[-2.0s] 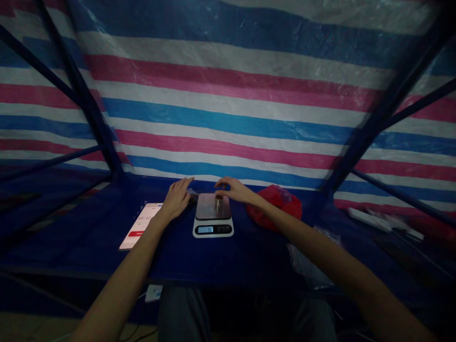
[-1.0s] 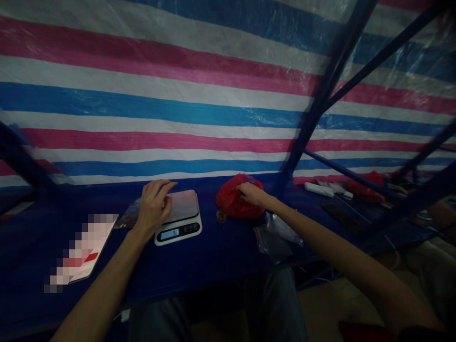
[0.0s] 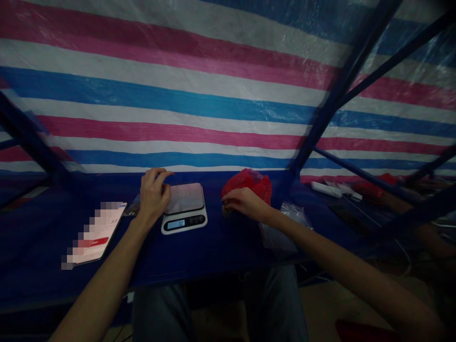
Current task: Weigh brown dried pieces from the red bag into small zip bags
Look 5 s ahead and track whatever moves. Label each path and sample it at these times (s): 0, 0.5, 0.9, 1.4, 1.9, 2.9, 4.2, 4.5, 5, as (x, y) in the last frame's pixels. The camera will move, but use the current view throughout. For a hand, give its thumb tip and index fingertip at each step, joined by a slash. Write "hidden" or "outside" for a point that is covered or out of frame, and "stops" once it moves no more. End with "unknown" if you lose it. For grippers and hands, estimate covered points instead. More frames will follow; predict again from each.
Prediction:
small clear plastic cup: (227, 209) (229, 207) (209, 187) (201, 176) (218, 181) (200, 180) (188, 191) stops
left hand: (165, 183)/(174, 175) (165, 183)/(174, 175) (162, 182)/(172, 173) (175, 195)/(181, 197) (199, 240)/(207, 221) (158, 173)/(165, 164) (157, 180)/(167, 169) (161, 180)/(170, 172) (163, 181)/(172, 173)
right hand: (226, 207)/(220, 204) (228, 217)/(221, 197) (206, 193)/(201, 170) (196, 181)/(192, 158) (214, 183)/(214, 158) (196, 184)/(194, 160) (219, 192)/(215, 184) (220, 193)/(215, 185) (223, 190)/(216, 183)

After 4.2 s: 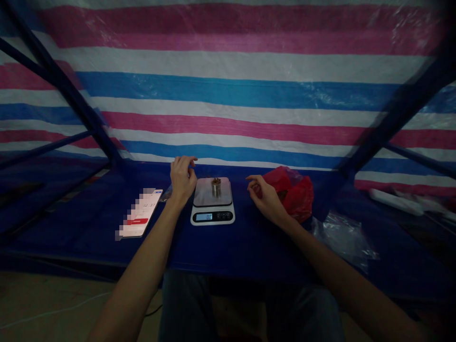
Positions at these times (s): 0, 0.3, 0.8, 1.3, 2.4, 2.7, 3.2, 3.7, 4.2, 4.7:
small clear zip bag: (318, 257) (318, 257) (318, 257) (318, 257) (316, 252) (312, 249) (243, 179) (240, 183) (231, 188) (224, 193)
left hand: (189, 171)/(198, 162) (192, 172)/(200, 164) (193, 173)/(202, 166) (198, 173)/(205, 168) (219, 256)/(225, 252) (253, 289)/(263, 284) (249, 185)/(256, 175) (237, 184)/(246, 177) (229, 189)/(238, 179) (227, 189)/(234, 184)
right hand: (250, 190)/(246, 181) (251, 192)/(246, 182) (254, 189)/(247, 180) (322, 190)/(313, 190) (304, 235)/(294, 238) (296, 227)/(292, 233) (258, 180)/(242, 178) (245, 181)/(240, 184) (237, 191)/(228, 192) (230, 202)/(218, 200)

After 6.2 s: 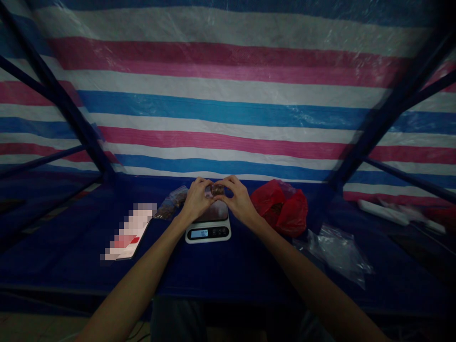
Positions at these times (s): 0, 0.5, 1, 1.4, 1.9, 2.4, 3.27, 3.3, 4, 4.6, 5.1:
small clear plastic cup: (219, 190) (222, 188) (223, 186) (245, 201) (245, 219) stops
small clear zip bag: (210, 201) (212, 197) (213, 194) (204, 195) (219, 200) (227, 201) (234, 204) (235, 203) (232, 206) (240, 210) (237, 217)
left hand: (218, 195)/(216, 188) (222, 196)/(221, 189) (223, 193)/(222, 188) (218, 185)/(215, 183) (233, 196)/(228, 190) (234, 206)/(236, 199) (231, 189)/(232, 196) (231, 189)/(231, 196) (233, 191)/(231, 195) (239, 195)/(238, 202) (240, 198)/(239, 202)
right hand: (214, 195)/(213, 186) (224, 192)/(209, 180) (226, 188)/(212, 177) (242, 202)/(242, 199) (276, 243)/(278, 245) (229, 201)/(228, 199) (246, 191)/(245, 200) (245, 192)/(245, 201) (244, 195)/(243, 203) (250, 194)/(250, 204) (242, 198)/(244, 208)

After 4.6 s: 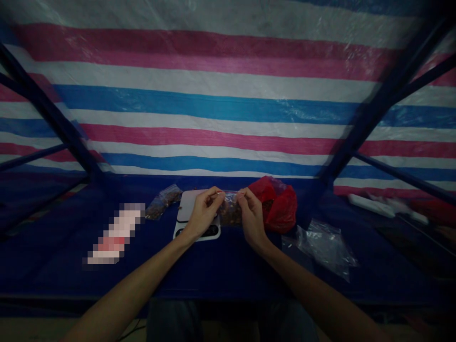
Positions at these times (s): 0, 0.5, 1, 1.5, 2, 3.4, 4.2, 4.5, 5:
small clear zip bag: (229, 208) (225, 216) (200, 195) (170, 199) (168, 204) stops
left hand: (227, 194)/(226, 201) (227, 196)/(227, 201) (196, 179)/(200, 186) (176, 200)/(179, 197) (187, 187)/(187, 188) (195, 187)/(198, 187) (178, 172)/(179, 173) (173, 174)/(175, 176) (177, 175)/(179, 176)
right hand: (237, 192)/(238, 202) (229, 196)/(232, 206) (231, 192)/(226, 191) (233, 198)/(220, 199) (236, 197)/(227, 200) (242, 194)/(234, 198) (194, 184)/(191, 179) (192, 188)/(189, 189) (188, 187)/(185, 189)

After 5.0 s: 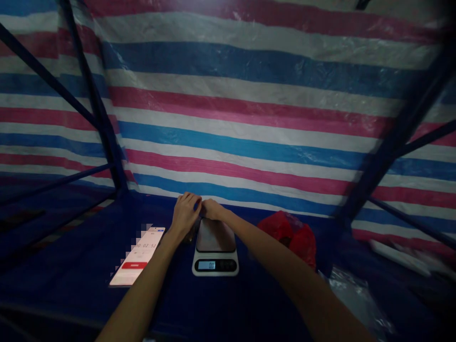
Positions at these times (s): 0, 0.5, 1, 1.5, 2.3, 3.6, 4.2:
small clear zip bag: hidden hidden hidden hidden (342, 291) (323, 287) (245, 231)
red plastic bag: (290, 240) (286, 244) (290, 242) (293, 230) stops
left hand: (200, 202)/(202, 203) (276, 233)/(277, 233) (299, 234)/(292, 235) (279, 210)/(272, 209) (258, 242)/(259, 226) (283, 260)/(283, 248) (247, 226)/(253, 225)
right hand: (205, 214)/(202, 216) (286, 226)/(277, 226) (302, 234)/(296, 233) (310, 230)/(317, 229) (333, 322)/(310, 300) (334, 269)/(330, 272) (254, 235)/(244, 228)

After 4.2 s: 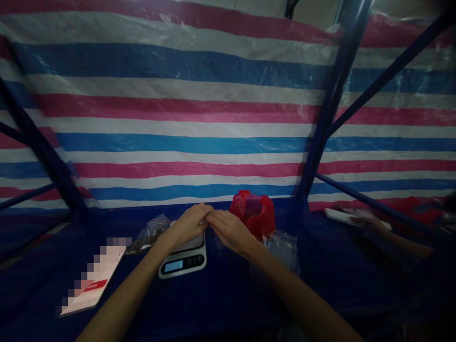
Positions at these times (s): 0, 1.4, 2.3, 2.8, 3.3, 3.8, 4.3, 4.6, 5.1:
small clear zip bag: (207, 224) (251, 257) (238, 261) stops
red plastic bag: (253, 214) (253, 214) (247, 215) (246, 217) (244, 219) (246, 219) stops
left hand: (209, 219)/(216, 217) (194, 212)/(194, 215) (192, 214)/(192, 219) (201, 218)/(200, 222) (195, 213)/(192, 219) (182, 207)/(181, 212) (168, 204)/(167, 210) (171, 205)/(171, 210) (179, 206)/(178, 211)
right hand: (213, 226)/(204, 221) (250, 253)/(245, 254) (250, 215)/(243, 214) (245, 219)/(240, 217) (245, 218)/(241, 217) (251, 208)/(245, 208) (249, 215)/(243, 214) (250, 207)/(244, 208) (255, 199)/(251, 197)

